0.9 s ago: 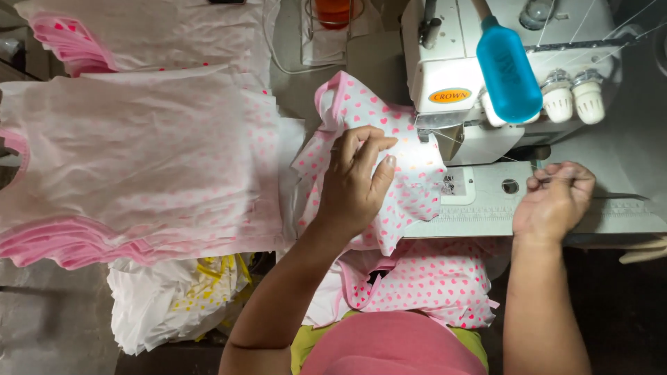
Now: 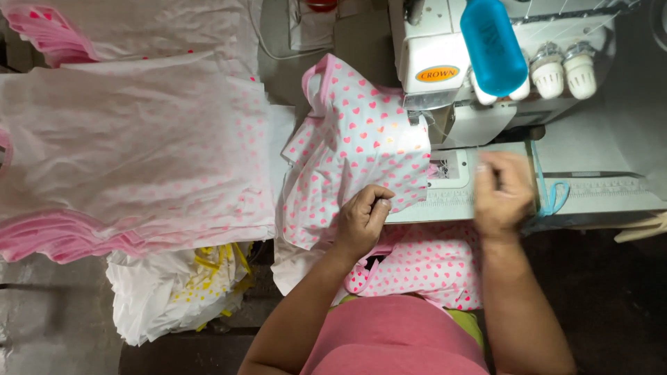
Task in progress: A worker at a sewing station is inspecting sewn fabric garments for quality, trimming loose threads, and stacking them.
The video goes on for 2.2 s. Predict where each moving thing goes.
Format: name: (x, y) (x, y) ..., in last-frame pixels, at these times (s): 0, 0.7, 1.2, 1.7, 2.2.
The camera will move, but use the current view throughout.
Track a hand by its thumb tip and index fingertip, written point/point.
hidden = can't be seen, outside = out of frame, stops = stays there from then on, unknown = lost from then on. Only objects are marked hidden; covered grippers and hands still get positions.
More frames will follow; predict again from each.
white garment with pink hearts: (356, 151) (353, 139) (362, 105) (398, 194) (345, 236)
left hand: (384, 203)/(391, 199) (394, 148)/(400, 122) (358, 54)/(367, 28) (390, 198)/(383, 191) (253, 220)/(243, 174)
right hand: (479, 166)/(481, 153) (409, 224)/(416, 203) (417, 158)/(415, 142) (433, 167)/(434, 160) (472, 154)/(483, 192)

